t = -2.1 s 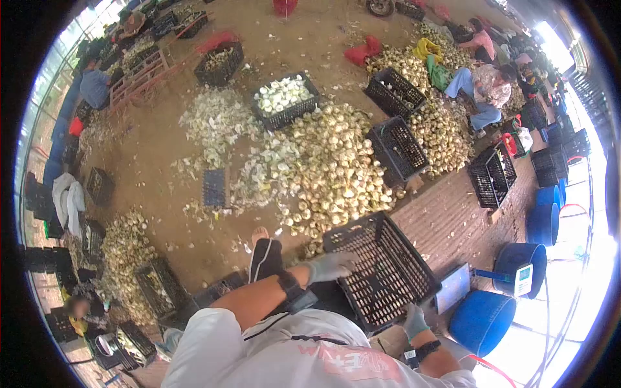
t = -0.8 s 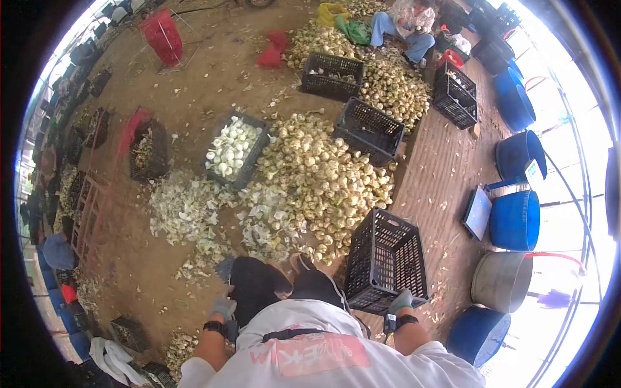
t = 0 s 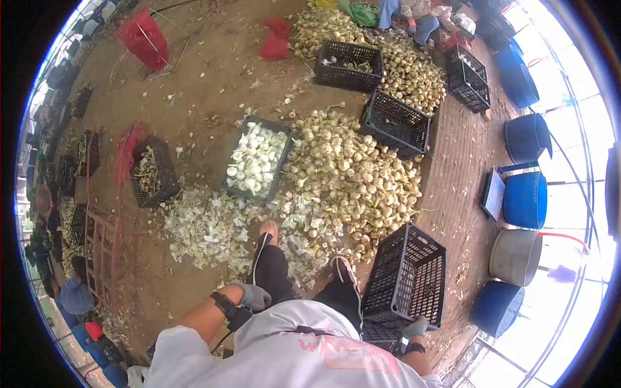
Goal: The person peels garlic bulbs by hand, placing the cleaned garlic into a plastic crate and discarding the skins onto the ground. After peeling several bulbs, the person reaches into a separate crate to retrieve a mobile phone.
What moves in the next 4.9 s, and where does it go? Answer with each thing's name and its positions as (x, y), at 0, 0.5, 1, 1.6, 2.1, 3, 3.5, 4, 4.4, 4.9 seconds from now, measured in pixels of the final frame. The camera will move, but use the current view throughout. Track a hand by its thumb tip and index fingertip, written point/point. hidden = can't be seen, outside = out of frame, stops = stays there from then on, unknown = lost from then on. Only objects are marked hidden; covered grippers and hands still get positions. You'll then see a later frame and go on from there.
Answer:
black plastic crate: (405, 277) (403, 276) (421, 262) stops
garlic bulb with green stem: hidden hidden hidden hidden hidden hidden (340, 221) (318, 254) (317, 269) (317, 268)
left hand: (254, 306)/(261, 306) (265, 310)/(268, 312) (277, 318)/(276, 320) (245, 262)/(247, 261) (269, 290)/(271, 295) (301, 249)/(303, 245) (303, 237)/(312, 230) (309, 250)/(315, 248) (314, 261)/(319, 254) (313, 265)/(318, 253)
right hand: (411, 312)/(406, 309) (409, 303)/(403, 302) (412, 289)/(411, 287) (326, 312)/(328, 319) (305, 311)/(305, 313) (331, 225)/(336, 225) (330, 221)/(339, 220) (320, 253)/(321, 244) (309, 267)/(316, 268) (313, 270)/(313, 271)

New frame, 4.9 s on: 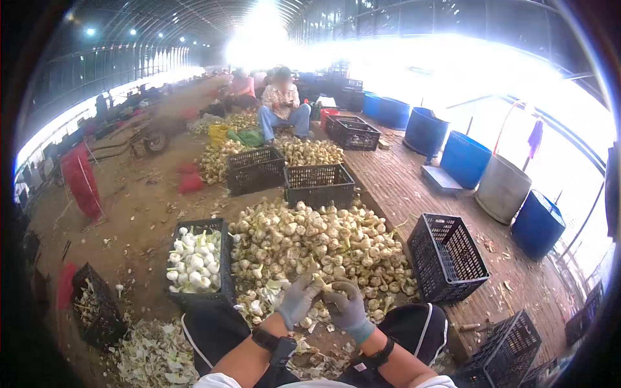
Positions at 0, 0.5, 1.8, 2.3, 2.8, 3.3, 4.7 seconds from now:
garlic bulb with green stem: (325, 289) (321, 285) (325, 286) (323, 287) (323, 293) (335, 305) (326, 309)
left hand: (314, 286)/(311, 270) (303, 282)/(303, 276) (315, 285)/(317, 279) (310, 280)/(309, 282) (308, 289)/(307, 284) (287, 277)/(289, 273) (298, 295)/(294, 289)
right hand: (325, 302)/(322, 293) (317, 290)/(323, 275) (319, 294)/(327, 280) (313, 297)/(326, 279) (318, 299)/(325, 286) (338, 289)/(323, 287) (321, 290)/(309, 283)

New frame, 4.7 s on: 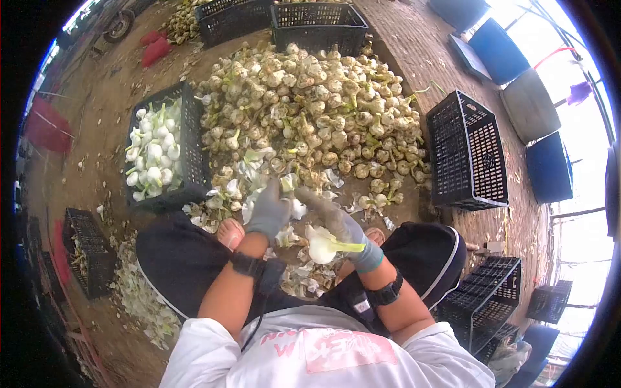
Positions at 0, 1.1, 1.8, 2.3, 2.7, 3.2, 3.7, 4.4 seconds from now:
garlic bulb with green stem: (323, 245) (306, 182) (308, 182) (306, 185) (300, 189) (301, 180) (300, 178) (313, 187)
left hand: (282, 194)/(276, 184) (289, 196)/(284, 190) (296, 201)/(291, 195) (307, 213)/(302, 203) (312, 214)/(309, 206) (284, 200)/(283, 190) (284, 194)/(280, 187) (299, 208)/(294, 200)
right hand: (318, 214)/(298, 190) (306, 199)/(316, 197) (323, 188)/(333, 181) (313, 200)/(325, 176) (319, 199)/(329, 191) (331, 193)/(337, 172) (347, 185)/(354, 186) (331, 191)/(337, 189)

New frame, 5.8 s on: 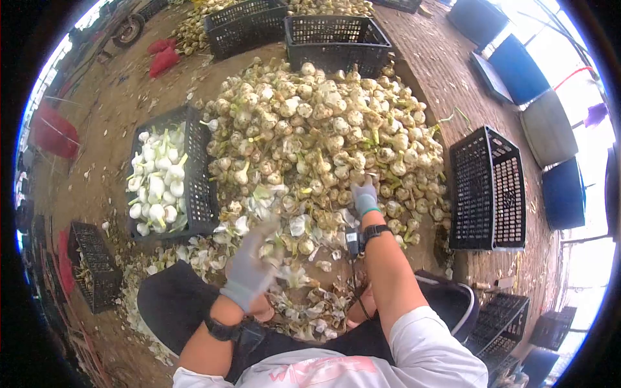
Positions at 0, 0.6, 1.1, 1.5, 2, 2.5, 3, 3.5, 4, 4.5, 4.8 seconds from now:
garlic bulb with green stem: (359, 178) (315, 232) (327, 288) (320, 273) (357, 286) (346, 310) (336, 265) (330, 280) (171, 203) hidden hidden
left hand: (274, 250)/(271, 226) (294, 244)/(278, 211) (305, 281)/(318, 266) (317, 284)/(318, 252) (353, 320)/(359, 317) (288, 273)/(286, 246) (308, 274)/(310, 266) (304, 278)/(321, 269) (180, 223)/(179, 218) (270, 230)/(258, 213) (289, 238)/(285, 217)
right hand: (346, 181)/(363, 173) (306, 241)/(317, 208) (322, 297)/(328, 274) (336, 302)/(341, 294) (365, 269)/(359, 244) (346, 304)/(352, 264) (382, 260)/(375, 239) (344, 277)/(347, 258) (294, 297)/(301, 288) (338, 208)/(349, 195) (335, 203)/(344, 188)

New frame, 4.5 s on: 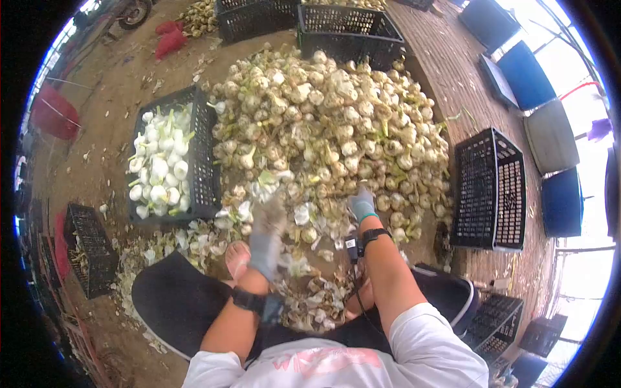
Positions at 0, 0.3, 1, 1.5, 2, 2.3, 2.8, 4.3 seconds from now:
garlic bulb with green stem: hidden (356, 183) (350, 245) (344, 254) (350, 252) (359, 250) (362, 277) (324, 232)
left hand: (279, 216)/(267, 198) (297, 225)/(293, 204) (319, 246)/(326, 242) (326, 273)/(332, 244) (316, 262)/(326, 244) (338, 290)/(351, 288) (289, 239)/(290, 224) (290, 243)/(310, 237)
right hand: (343, 198)/(354, 185) (341, 193)/(351, 178) (331, 277)/(353, 248) (339, 282)/(341, 270) (337, 296)/(361, 256) (378, 259)/(354, 251) (376, 308)/(356, 268) (369, 250)/(382, 221)

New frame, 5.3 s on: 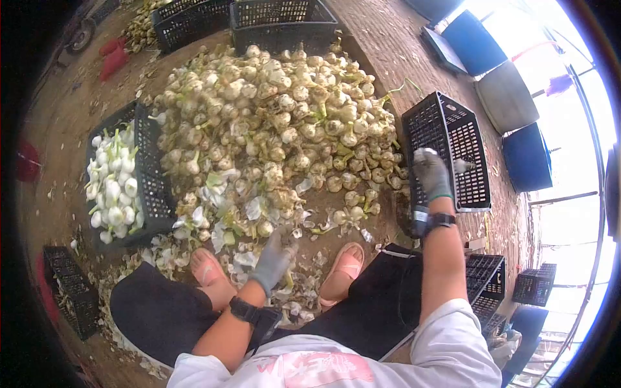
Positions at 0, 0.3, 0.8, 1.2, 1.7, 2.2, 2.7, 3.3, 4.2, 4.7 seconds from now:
garlic bulb with green stem: (424, 155) hidden hidden hidden (444, 147) stops
large garlic bulb with thick stem: hidden hidden (384, 126) (376, 151) (344, 177) (325, 199) (323, 286) (330, 326) (321, 278) (322, 279)
left hand: (290, 245)/(286, 226) (308, 201)/(305, 176) (365, 127)/(368, 111) (351, 141)/(363, 126) (303, 181)/(310, 161) (290, 182)/(291, 172) (267, 270)/(273, 230) (280, 332)/(270, 271) (285, 281)/(290, 270) (261, 264)/(257, 231)
right hand: (423, 151)/(419, 150) (385, 132)/(395, 130) (374, 126)/(387, 127) (365, 146)/(382, 146) (332, 185)/(351, 175) (312, 219)/(320, 184) (299, 298)/(319, 287) (302, 331)/(331, 315) (306, 271)/(306, 230) (341, 274)/(321, 230)

